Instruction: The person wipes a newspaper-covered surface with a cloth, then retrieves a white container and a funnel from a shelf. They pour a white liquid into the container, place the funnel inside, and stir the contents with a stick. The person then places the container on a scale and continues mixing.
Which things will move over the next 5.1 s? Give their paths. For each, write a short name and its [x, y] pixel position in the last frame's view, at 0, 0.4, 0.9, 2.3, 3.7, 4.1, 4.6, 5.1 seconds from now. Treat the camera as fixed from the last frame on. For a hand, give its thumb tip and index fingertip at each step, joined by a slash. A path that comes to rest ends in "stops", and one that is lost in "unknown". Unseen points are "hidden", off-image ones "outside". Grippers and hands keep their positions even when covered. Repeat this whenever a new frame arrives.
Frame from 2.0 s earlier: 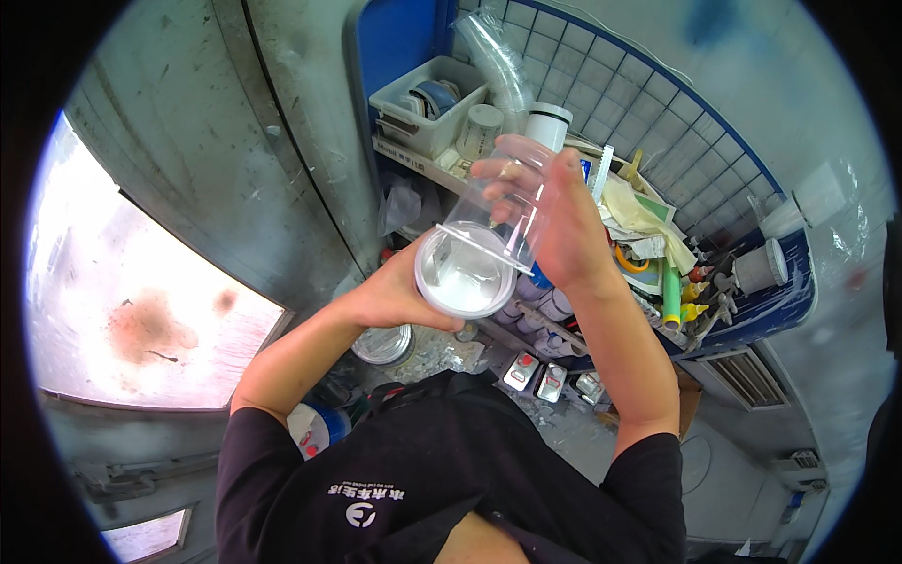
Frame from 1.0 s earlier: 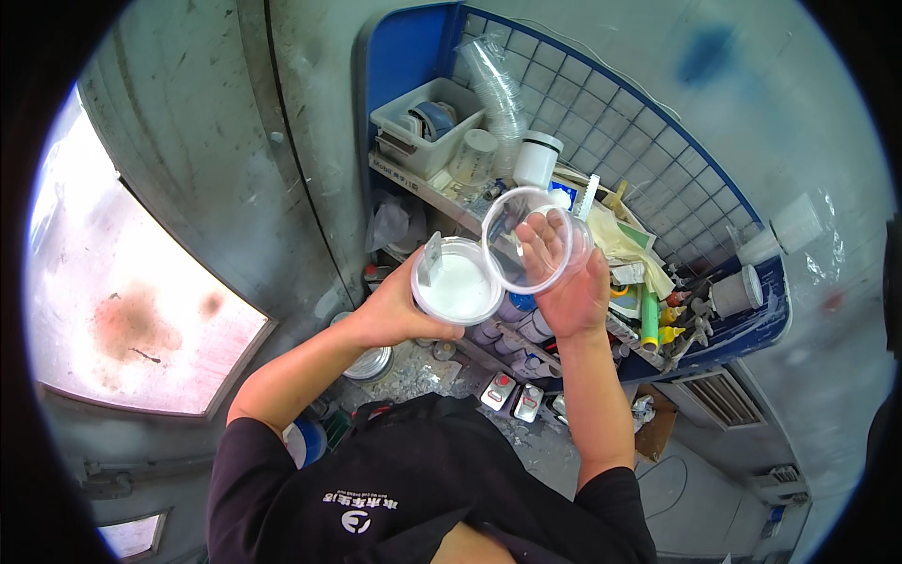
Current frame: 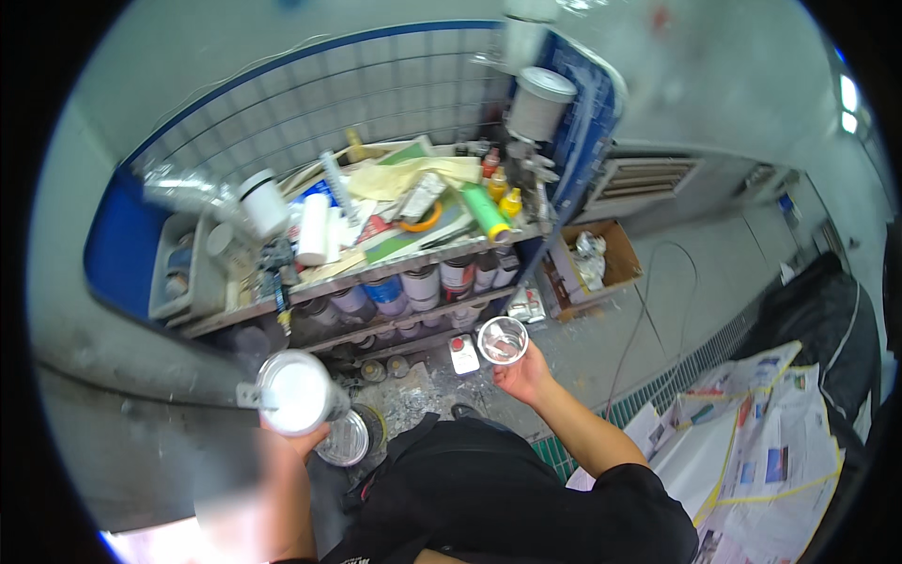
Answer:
empty clear plastic cup: [503, 343] [608, 269] hidden hidden hidden hidden hidden hidden
labelled plastic cup of white paint: [299, 393] [312, 392] [338, 381] [185, 336] [275, 331] [289, 351] [291, 408] [296, 444]
metal stirring stick: [254, 398] [262, 396] [291, 394] [83, 315] [192, 164] [261, 193] [390, 378] [380, 438]
left hand: [322, 426]/[287, 385] [326, 415]/[294, 373] [367, 405]/[317, 367] [169, 346]/[167, 259] [344, 433]/[324, 304] [348, 427]/[302, 343] [344, 434]/[290, 374] [349, 467]/[294, 401]
right hand: [526, 331]/[500, 335] [623, 291]/[599, 289] [648, 139]/[633, 132] unknown

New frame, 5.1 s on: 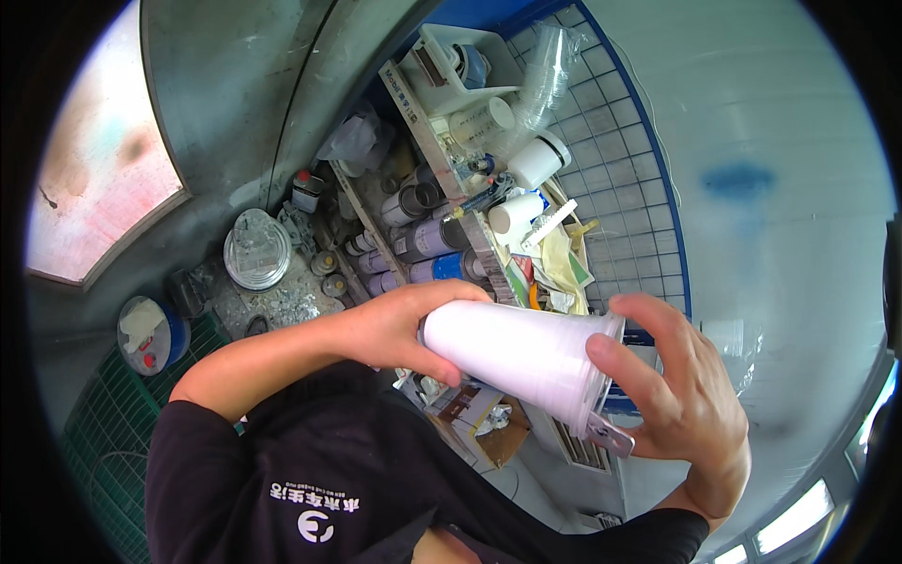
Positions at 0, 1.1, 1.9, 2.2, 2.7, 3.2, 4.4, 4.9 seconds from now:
labelled plastic cup of white paint: [524, 358] [515, 336] [507, 325] [501, 317] [498, 306] [497, 302] stops
metal stirring stick: [609, 436] [575, 371] [578, 356] [573, 351] [568, 341] [566, 336] [554, 336] [563, 335]
left hand: [455, 389]/[492, 305] [475, 381]/[521, 285] [466, 375]/[510, 283] [460, 360]/[512, 273] [456, 352]/[508, 259] [456, 348]/[505, 251] [452, 349]/[495, 247] [449, 348]/[477, 244]
right hand: [604, 413]/[588, 340] [567, 399]/[564, 269] [585, 382]/[555, 250] [580, 373]/[549, 240] [573, 360]/[543, 229] [562, 354]/[543, 228] [552, 354]/[533, 224] [562, 363]/[546, 222]

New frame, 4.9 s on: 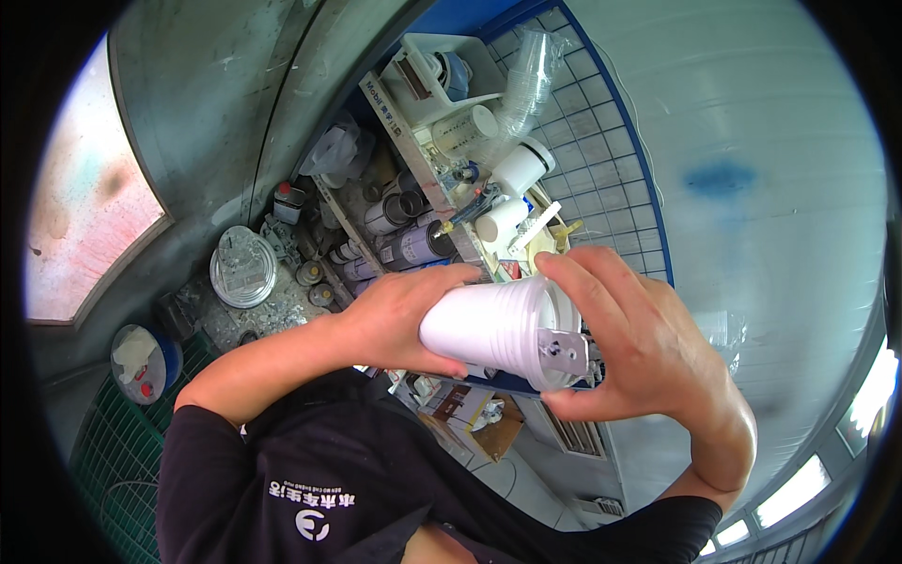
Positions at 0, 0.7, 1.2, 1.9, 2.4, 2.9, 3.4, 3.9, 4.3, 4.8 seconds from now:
labelled plastic cup of white paint: [499, 329] [521, 354] [444, 294] [271, 351] [121, 347] [143, 366] [133, 366] [130, 368] [124, 366] [142, 363]
metal stirring stick: [561, 352] [471, 322] [401, 296] [235, 413] [111, 388] [139, 390] hidden hidden hidden hidden
left hand: [455, 370]/[477, 272] [475, 388]/[490, 315] [450, 354]/[435, 271] [304, 381]/[231, 309] [133, 345]/[109, 338] [151, 360]/[134, 359] [145, 361]/[127, 364] [138, 361]/[130, 373] [137, 363]/[125, 377] [178, 369]/[161, 368]
right hand: [565, 384]/[550, 264] [522, 396]/[559, 293] [726, 392]/[722, 384] [375, 421]/[375, 420] [329, 373]/[331, 351] [325, 340]/[329, 321] [321, 339]/[326, 321] [313, 331]/[332, 316] [311, 337]/[330, 323] [308, 348]/[323, 331]

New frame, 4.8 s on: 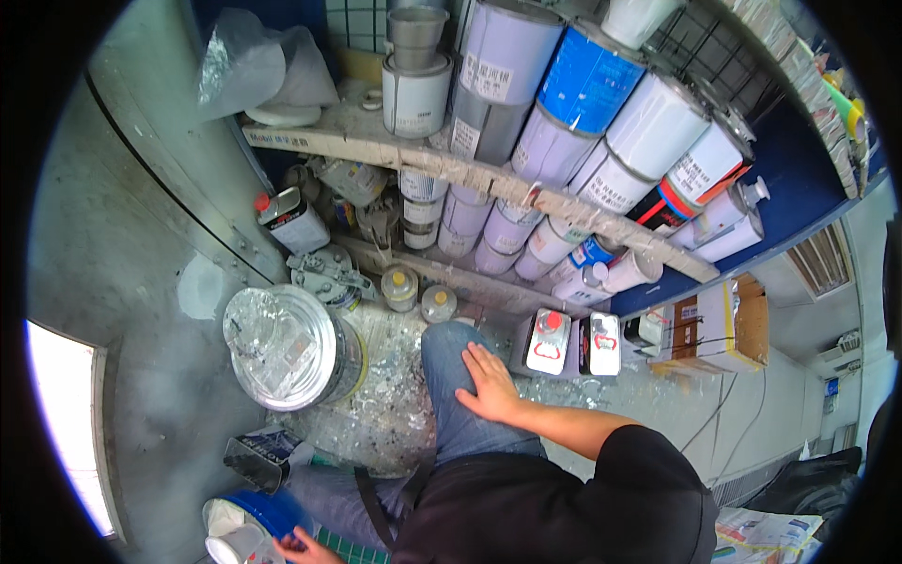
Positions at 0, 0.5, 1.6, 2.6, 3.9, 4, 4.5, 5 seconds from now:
empty white paint-coated cup: [633, 271] [633, 271] [609, 309] [405, 433] [346, 431] [346, 433] [373, 432] [367, 389]
left hand: [294, 525]/[272, 534] [330, 463]/[309, 454] [334, 459]/[317, 450] [386, 415]/[355, 379] [324, 434]/[310, 413] [322, 435]/[313, 420] [294, 419]/[291, 415] [330, 438]/[317, 416]
right hand: [462, 392]/[470, 353] [473, 386]/[490, 345] [605, 304]/[606, 300] [412, 465]/[366, 378] [398, 454]/[358, 398] [399, 458]/[357, 401] [414, 464]/[372, 410] [404, 421]/[369, 363]

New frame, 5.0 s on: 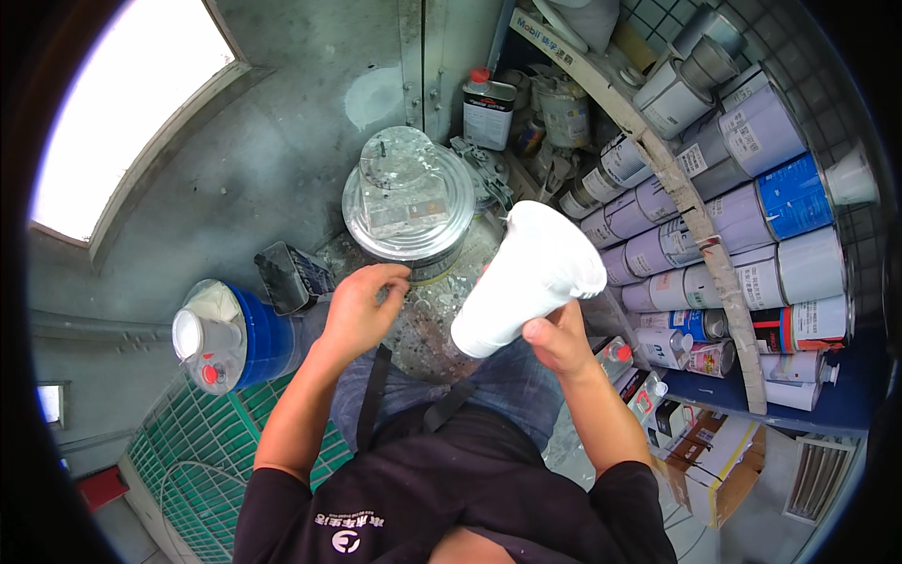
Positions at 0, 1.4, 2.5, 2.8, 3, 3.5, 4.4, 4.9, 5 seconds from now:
empty white paint-coated cup: [527, 276] [365, 117] [393, 137] stops
plastic-wrapped digital scale: [403, 182] [403, 182] [404, 193] stops
left hand: [402, 302]/[405, 275] [391, 162]/[363, 140] [387, 223]/[356, 208] [390, 230]/[366, 215] [386, 236]/[364, 219] [388, 273]/[372, 248] [350, 340]/[336, 319] [250, 367]/[229, 373] [243, 356]/[215, 367]
right hand: [520, 329]/[511, 261] [523, 314]/[538, 290] [439, 216]/[459, 187] [440, 221]/[454, 192] [446, 229]/[452, 201] [441, 244]/[439, 217] [427, 248]/[428, 220] stops

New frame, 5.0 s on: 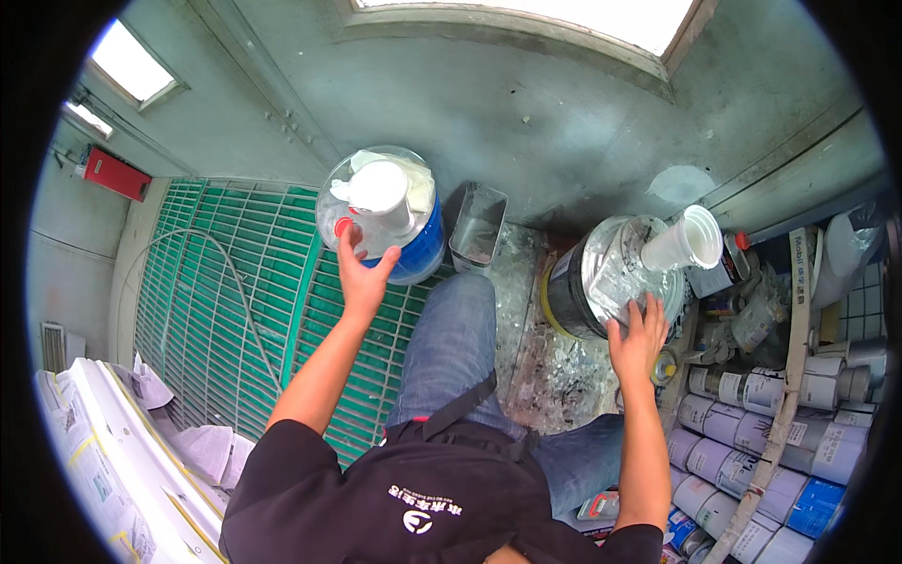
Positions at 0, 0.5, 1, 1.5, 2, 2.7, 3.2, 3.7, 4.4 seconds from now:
labelled plastic cup of white paint: [381, 195] [382, 188] [542, 281] [614, 349] [630, 362] [638, 369] [643, 379] [634, 385] [634, 382]
metal stirring stick: hidden hidden [499, 298] [627, 367] [681, 391] [691, 406] [717, 371] [721, 436] [738, 404]
left hand: [394, 247]/[355, 225] [414, 205]/[379, 176] [547, 321]/[525, 239] [608, 387]/[618, 299] [608, 406]/[634, 315] [607, 413]/[643, 324] [608, 421]/[648, 330] [592, 427]/[646, 344] [592, 423]/[644, 337]
right hand: [614, 325]/[634, 304] [591, 353]/[606, 328] [519, 351]/[536, 304] [638, 382]/[637, 362] [704, 396]/[696, 381] [723, 413]/[717, 399] [744, 384]/[740, 369] [738, 437]/[735, 420] [767, 420]/[763, 407]

